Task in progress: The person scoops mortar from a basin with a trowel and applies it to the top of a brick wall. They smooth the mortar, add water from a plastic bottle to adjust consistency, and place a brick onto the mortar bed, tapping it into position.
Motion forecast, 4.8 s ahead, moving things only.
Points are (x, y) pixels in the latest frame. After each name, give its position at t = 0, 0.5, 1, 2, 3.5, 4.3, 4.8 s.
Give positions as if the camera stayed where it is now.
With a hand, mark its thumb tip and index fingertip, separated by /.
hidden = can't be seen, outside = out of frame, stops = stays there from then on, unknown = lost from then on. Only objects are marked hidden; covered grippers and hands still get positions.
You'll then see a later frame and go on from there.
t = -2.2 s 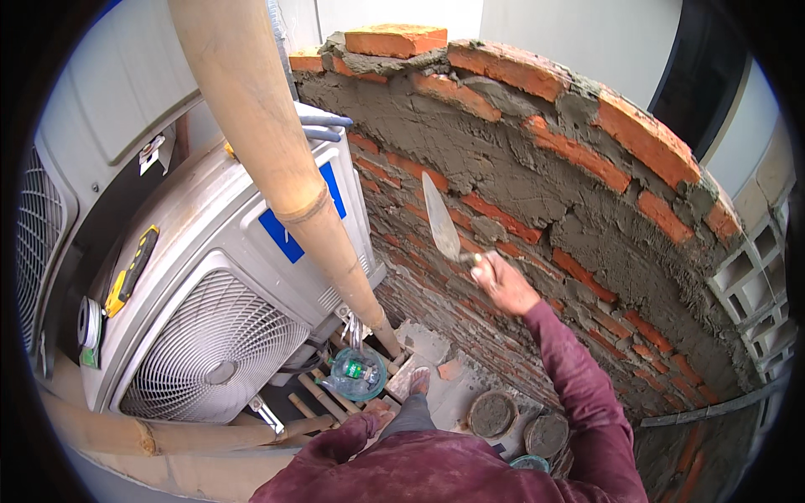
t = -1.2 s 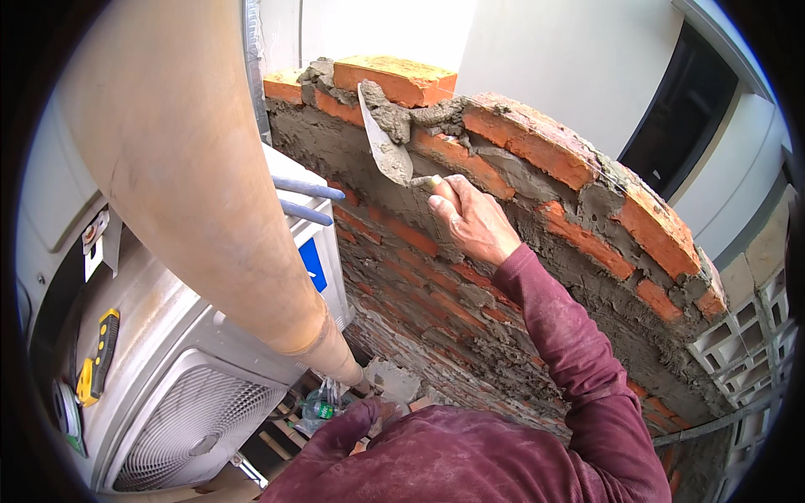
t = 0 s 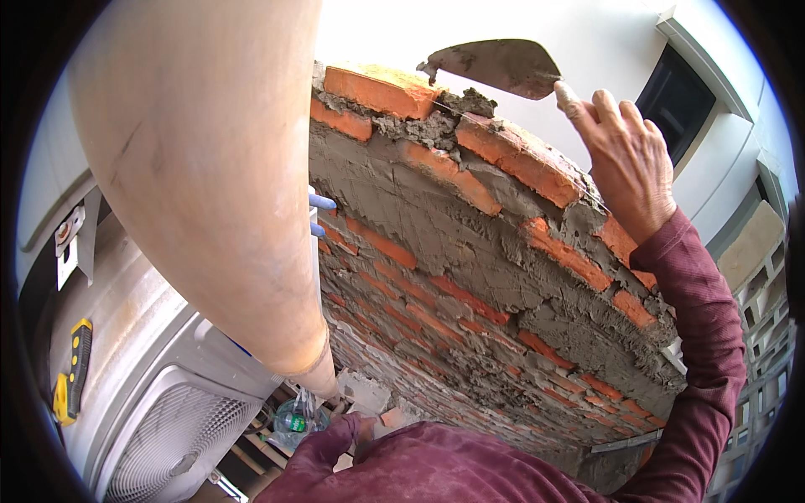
steel masonry trowel: (518, 69) (496, 121) (509, 99) hidden (494, 98) (418, 61) (425, 67)
right hand: (599, 126)/(574, 85) (556, 118)/(560, 135) (551, 119)/(556, 117) (457, 142)/(443, 142) (547, 86)/(548, 105) (474, 69)/(469, 67) (471, 65)/(472, 66)

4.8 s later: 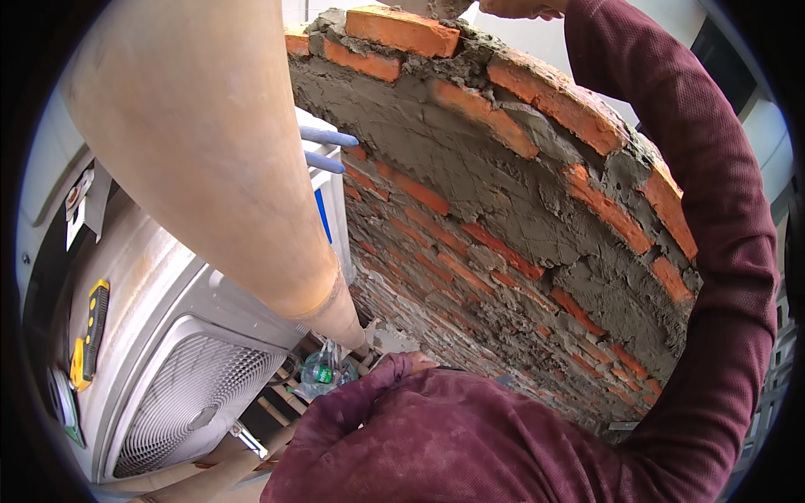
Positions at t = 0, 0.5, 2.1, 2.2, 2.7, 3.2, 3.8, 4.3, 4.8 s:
steel masonry trowel: (447, 6) hidden (553, 76) (610, 107) (549, 434) (475, 434) (447, 426) (444, 419) (462, 432)
left hand: (434, 365)/(432, 367) (433, 365)/(432, 366) (413, 374)/(413, 363) (414, 377)/(414, 365) (362, 445)/(364, 422) (354, 443)/(364, 420) (359, 435)/(369, 419) (357, 433)/(367, 416) (364, 438)/(371, 419)
right hand: (496, 3)/(497, 6) outside (615, 66)/(606, 56) (678, 115)/(666, 88) (539, 467)/(545, 460) (461, 441)/(462, 442) (445, 433)/(443, 434) (434, 424)/(434, 425) (449, 452)/(450, 449)

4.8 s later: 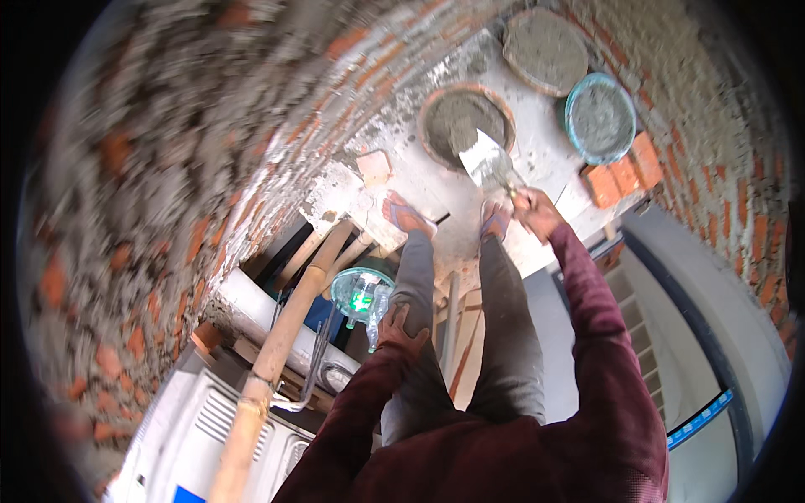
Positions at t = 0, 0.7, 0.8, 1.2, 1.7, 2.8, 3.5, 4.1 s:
left hand: (426, 333)/(406, 306) (186, 389)/(171, 367) (165, 396)/(150, 368) (208, 339)/(219, 309) (160, 365)/(170, 332) (238, 350)/(254, 301) (330, 243)/(345, 225) (284, 274)/(306, 263)

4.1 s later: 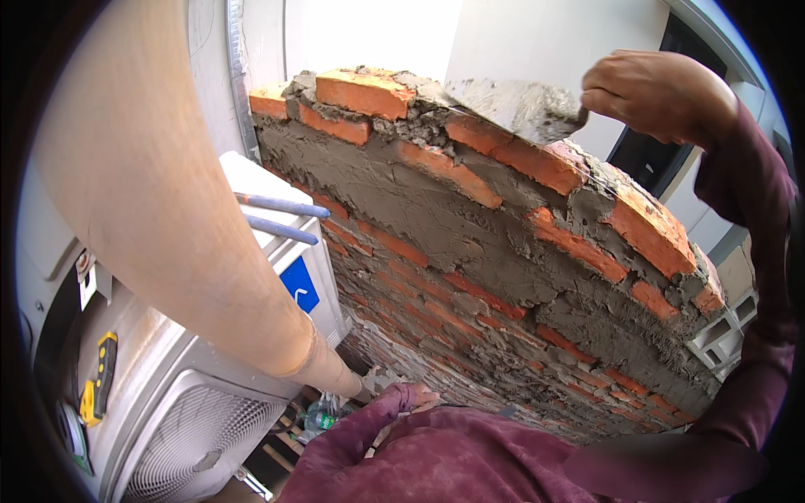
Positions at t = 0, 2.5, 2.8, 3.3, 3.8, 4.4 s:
steel masonry trowel: (541, 112) (525, 452) (497, 483) (476, 468) (463, 459) (507, 430)
left hand: (438, 398)/(429, 403) (398, 497)/(392, 485) outside/(389, 502) outside/(382, 498) outside/(383, 495) (394, 476)/(385, 467)
right hand: (591, 98)/(612, 112) (519, 481)/(525, 475) (493, 499)/(497, 498) (470, 476)/(470, 478) (455, 476)/(460, 476) (541, 456)/(543, 448)

